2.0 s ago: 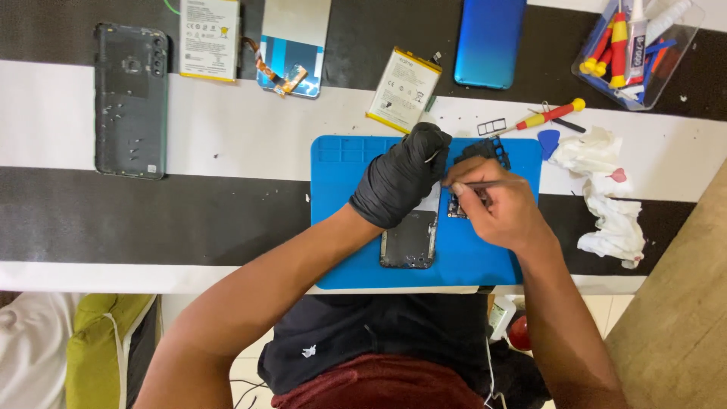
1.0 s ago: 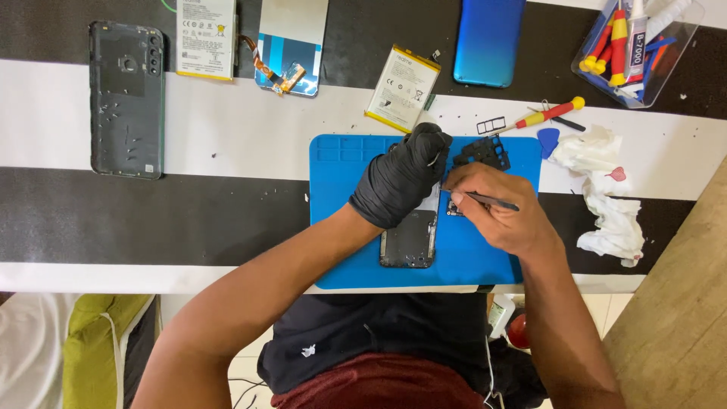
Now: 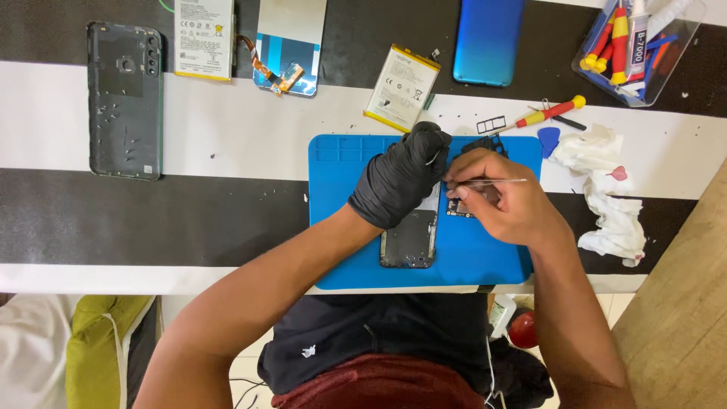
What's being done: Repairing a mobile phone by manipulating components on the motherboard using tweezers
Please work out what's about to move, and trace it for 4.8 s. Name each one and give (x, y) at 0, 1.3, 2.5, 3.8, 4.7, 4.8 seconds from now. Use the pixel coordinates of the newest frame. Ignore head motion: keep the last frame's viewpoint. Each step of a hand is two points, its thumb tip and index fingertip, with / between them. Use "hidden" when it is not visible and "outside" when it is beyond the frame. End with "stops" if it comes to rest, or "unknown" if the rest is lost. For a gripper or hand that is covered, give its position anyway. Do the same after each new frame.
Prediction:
metal tweezers: (486, 182) (482, 162) (475, 189) (487, 175) stops
left hand: (440, 181)/(439, 137) (444, 161)/(428, 121) (435, 170)/(440, 138) (444, 156)/(421, 116) (438, 151)/(424, 119) (435, 149)/(425, 123)
right hand: (458, 189)/(457, 185) (463, 173)/(491, 130) (453, 183)/(465, 193) (459, 175)/(471, 171) (461, 174)/(468, 183) (462, 171)/(468, 181)

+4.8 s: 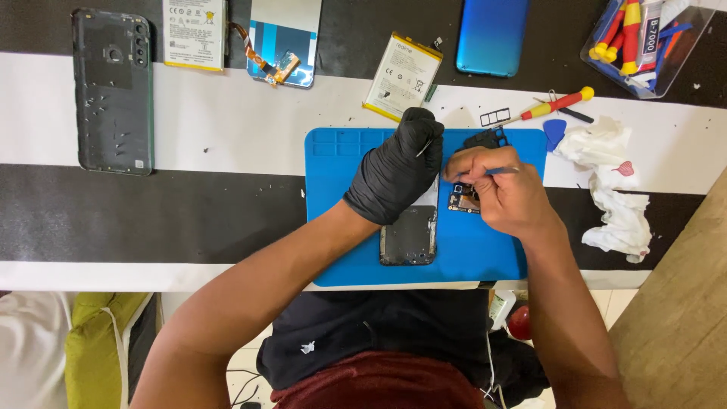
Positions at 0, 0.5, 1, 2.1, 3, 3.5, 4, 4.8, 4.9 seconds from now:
metal tweezers: (488, 172) (486, 176) (490, 177) (493, 170) (499, 165) (499, 155) (497, 149) stops
left hand: (436, 142)/(426, 115) (433, 158)/(432, 127) (446, 146)/(425, 113) (440, 143)/(430, 113) (445, 150)/(429, 112) (445, 147)/(432, 112) (445, 139)/(418, 107) (439, 149)/(426, 110) (442, 150)/(428, 112)
right hand: (464, 166)/(470, 177) (468, 170)/(469, 183) (468, 172)/(473, 185) (468, 171)/(477, 179) (469, 170)/(492, 163) (467, 165)/(487, 151) (466, 156)/(485, 146) stops

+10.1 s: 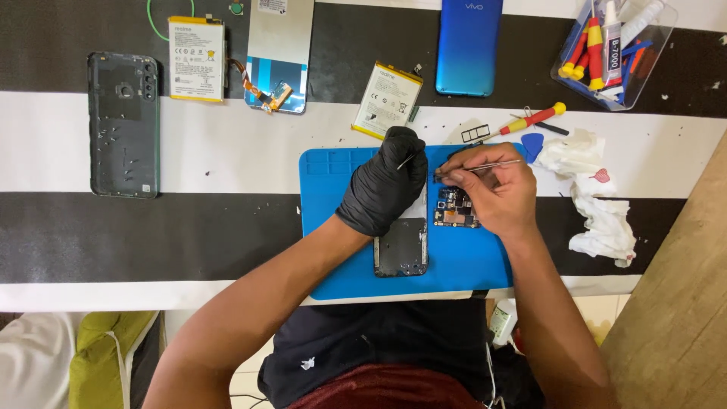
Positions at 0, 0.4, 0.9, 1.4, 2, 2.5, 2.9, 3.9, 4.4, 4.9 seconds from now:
left hand: (425, 155)/(414, 132) (425, 163)/(419, 139) (433, 157)/(410, 125) (424, 161)/(413, 131) (423, 170)/(415, 133) (420, 156)/(405, 129) (427, 158)/(419, 134) (426, 154)/(412, 129) (422, 159)/(414, 132) (427, 161)/(414, 130)

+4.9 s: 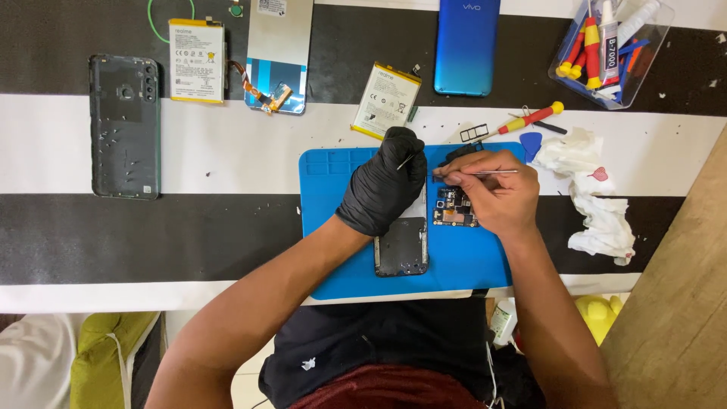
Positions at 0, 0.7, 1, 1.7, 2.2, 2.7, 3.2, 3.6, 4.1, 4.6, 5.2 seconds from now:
left hand: (426, 161)/(413, 130) (419, 154)/(405, 128) (428, 160)/(412, 132) (425, 156)/(408, 130) (432, 169)/(416, 134) (424, 165)/(414, 131) (428, 172)/(416, 140) (424, 176)/(414, 135) (429, 167)/(418, 138) (427, 171)/(417, 137) (423, 163)/(419, 140)

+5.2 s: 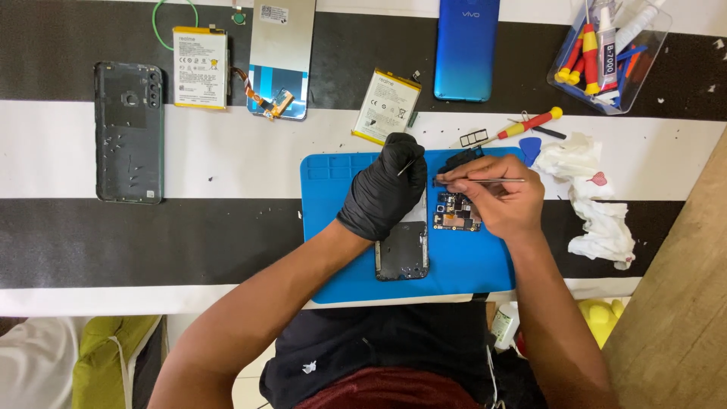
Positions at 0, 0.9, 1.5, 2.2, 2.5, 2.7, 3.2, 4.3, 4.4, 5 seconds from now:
right hand: (453, 181)/(467, 181) (447, 183)/(456, 183) stops

